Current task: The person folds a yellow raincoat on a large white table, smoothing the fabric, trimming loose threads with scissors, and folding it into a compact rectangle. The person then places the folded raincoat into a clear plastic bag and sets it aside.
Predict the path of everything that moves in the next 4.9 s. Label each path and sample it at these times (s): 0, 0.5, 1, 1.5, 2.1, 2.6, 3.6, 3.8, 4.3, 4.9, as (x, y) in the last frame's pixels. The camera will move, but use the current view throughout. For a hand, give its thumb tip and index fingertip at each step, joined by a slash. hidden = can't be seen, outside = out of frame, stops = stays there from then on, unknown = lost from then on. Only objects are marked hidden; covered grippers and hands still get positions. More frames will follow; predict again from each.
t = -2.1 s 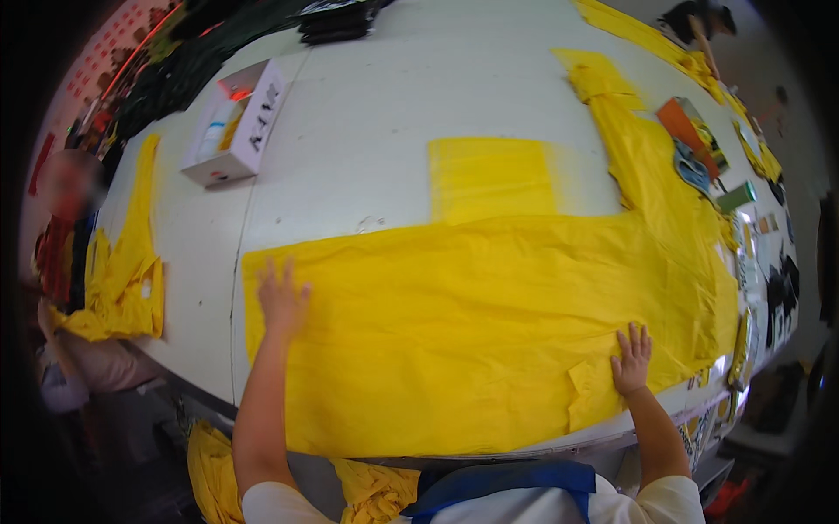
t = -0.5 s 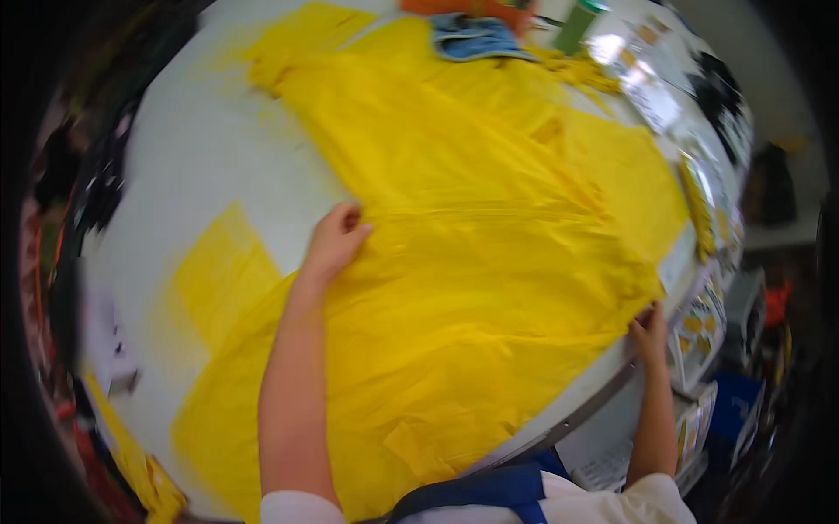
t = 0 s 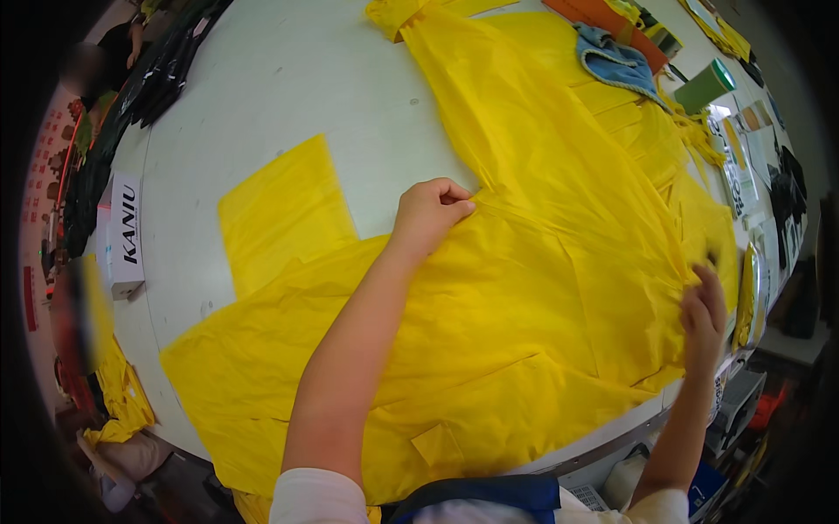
yellow raincoat: (485, 314) (468, 312) (470, 310) (476, 302) (443, 318) (424, 345) (467, 344) (469, 341) (421, 351) (342, 390)
small thread snips: (712, 258) (499, 199) (486, 196) (683, 167) (677, 189) (671, 207) stops
left hand: (467, 205)/(466, 201) (458, 195)/(455, 198) (454, 188)/(451, 190) (439, 198)/(435, 149) (527, 257)/(525, 218) (461, 408)/(469, 381) (466, 215)/(447, 221) (458, 205)/(444, 209) (391, 239)/(376, 201) (277, 381)/(267, 374)
right hand: (693, 297)/(693, 266) (504, 210)/(519, 201) (493, 206)/(508, 204) (681, 172)/(690, 167) (531, 21)/(519, 17) (558, 321)/(553, 261) (642, 295)/(638, 283) (657, 304)/(656, 304) (534, 333)/(524, 289) (300, 330)/(315, 302)

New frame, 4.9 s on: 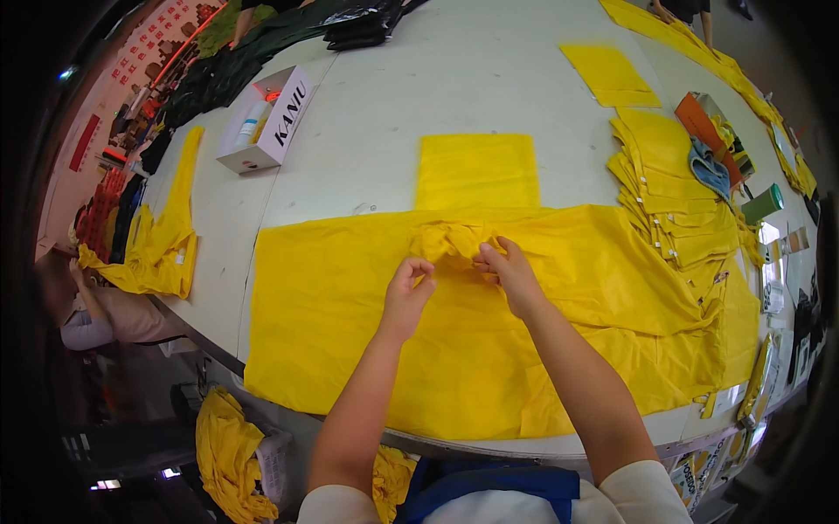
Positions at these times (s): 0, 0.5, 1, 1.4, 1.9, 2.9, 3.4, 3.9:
yellow raincoat: (472, 321) (477, 324) (505, 312) (553, 324) (547, 318) (508, 322) stops
small thread snips: (720, 278) (720, 278) (720, 278) (720, 278) (730, 281) (586, 365) (565, 388) (573, 377)
left hand: (434, 285)/(432, 274) (446, 270)/(437, 261) (524, 380)/(523, 337) (531, 372)/(528, 360) (541, 392)/(544, 376) (531, 393)/(534, 381) (535, 395)/(533, 382) (539, 392)/(533, 376)
right hand: (486, 250)/(492, 242) (505, 285)/(501, 267) (549, 369)/(556, 320) (646, 295)/(653, 272) (731, 286)/(730, 279) (583, 380)/(586, 363) (560, 400)/(574, 380) (567, 387)/(577, 373)

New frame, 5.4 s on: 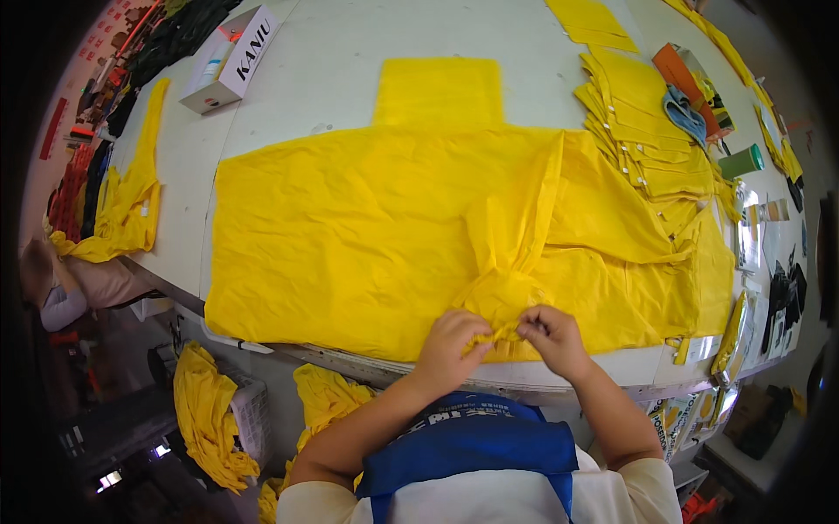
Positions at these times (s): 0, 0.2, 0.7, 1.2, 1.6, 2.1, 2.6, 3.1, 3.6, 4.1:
yellow raincoat: (459, 242) (465, 241) (473, 243) (473, 239) (475, 230) (472, 228) (468, 231) (468, 228) (467, 231) (431, 235)
small thread snips: (540, 326) (556, 301) (563, 334) (546, 322) (552, 316) (571, 272) (661, 140) stops
left hand: (489, 349)/(487, 330) (494, 327)/(496, 317) (495, 320)/(512, 315) (498, 321)/(514, 316) (499, 317)/(512, 313) (490, 320)/(498, 302) (458, 328)/(467, 297) (494, 332)/(505, 311) (353, 210)/(349, 182) (338, 199)/(330, 193)
right hand: (519, 333)/(521, 328) (533, 313)/(533, 313) (551, 349)/(564, 319) (542, 337)/(555, 315) (546, 330)/(560, 308) (567, 278)/(571, 269) (554, 260)/(554, 236) (514, 309)/(530, 293) (503, 230)/(512, 198) (557, 181)/(564, 150)

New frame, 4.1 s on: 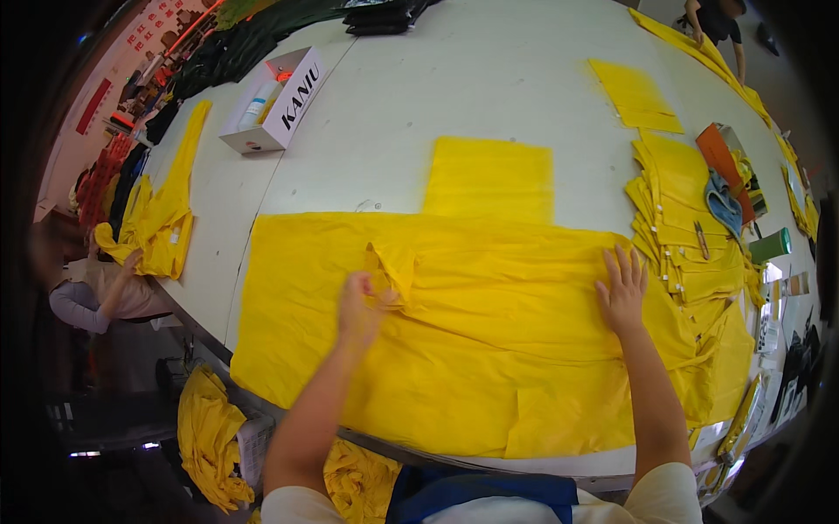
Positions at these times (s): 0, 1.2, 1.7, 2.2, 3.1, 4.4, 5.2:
yellow raincoat: (472, 334) (460, 333) (469, 334) (469, 335) (509, 397) (470, 387) (452, 377)
left hand: (381, 287)/(373, 279) (375, 224)/(371, 210) (391, 229)/(390, 210) (387, 225)/(387, 214) (413, 426)/(401, 395) (425, 420)/(422, 393) (281, 392)/(281, 382)
right hand: (598, 282)/(608, 250) (593, 269)/(594, 241) (529, 309)/(537, 293) (622, 251)/(622, 237) (666, 397)/(667, 383) (546, 344)/(555, 335) (473, 434)/(512, 399)

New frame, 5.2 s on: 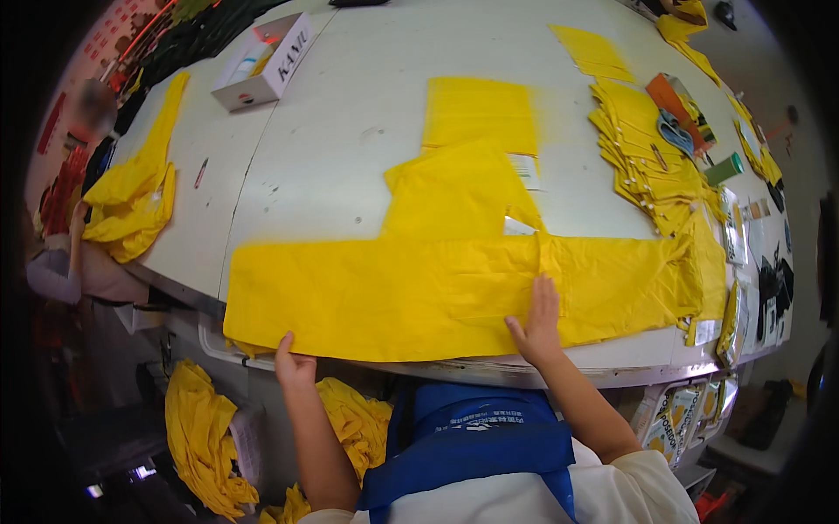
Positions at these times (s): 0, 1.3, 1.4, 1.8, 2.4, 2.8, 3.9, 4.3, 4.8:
yellow raincoat: (459, 296) (591, 296) (595, 298) (600, 298) (592, 294) (602, 289) (657, 284) (652, 279) (620, 286)
left hand: (286, 333)/(284, 324) (518, 364)/(529, 333) (508, 364)/(524, 334) (515, 276)/(506, 249) (554, 317)/(554, 279) (551, 326)/(550, 293) (698, 291)/(674, 263) (634, 333)/(651, 294) (576, 284)/(577, 260)
right hand: (500, 326)/(530, 284) (687, 290)/(685, 281) (688, 290)/(686, 280) (705, 285)/(694, 278) (687, 274)/(690, 276) (670, 279)/(683, 255) (621, 279)/(609, 263) (630, 281)/(616, 269) (671, 320)/(674, 291)

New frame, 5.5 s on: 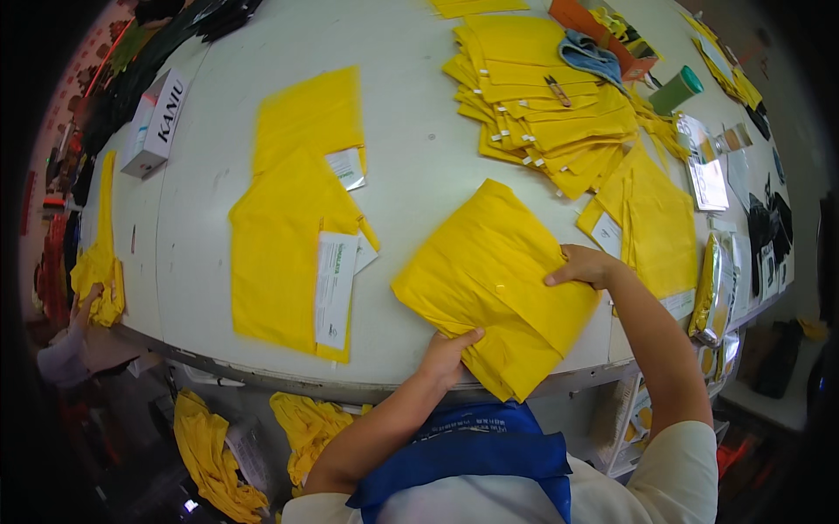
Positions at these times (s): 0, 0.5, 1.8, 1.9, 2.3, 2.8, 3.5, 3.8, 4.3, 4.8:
yellow raincoat: (498, 288) (457, 305) (363, 310) (364, 308) (356, 359) (362, 329) (374, 388) (389, 392) (374, 355) (380, 338)
yellow pouch with white label: (295, 258) (295, 258) (282, 294) (278, 286) (263, 290) (259, 299) (250, 320) (260, 313) (337, 240) (352, 232)
left hand: (482, 330)/(477, 312) (476, 330)/(484, 322) (325, 354)/(324, 341) (322, 351)/(320, 339) (296, 348)/(290, 326) (293, 368)/(287, 340) (315, 348)/(300, 331) (351, 349)/(346, 348) (343, 345)/(302, 312) (351, 338)/(335, 310)
right hand: (545, 287)/(533, 266) (484, 376)/(495, 315) (404, 338)/(388, 283) (405, 337)/(390, 286) (401, 366)/(364, 328) (389, 358)/(387, 302) (367, 381)/(354, 307) (375, 366)/(367, 323) (371, 323)/(368, 292) (377, 299)/(378, 267)

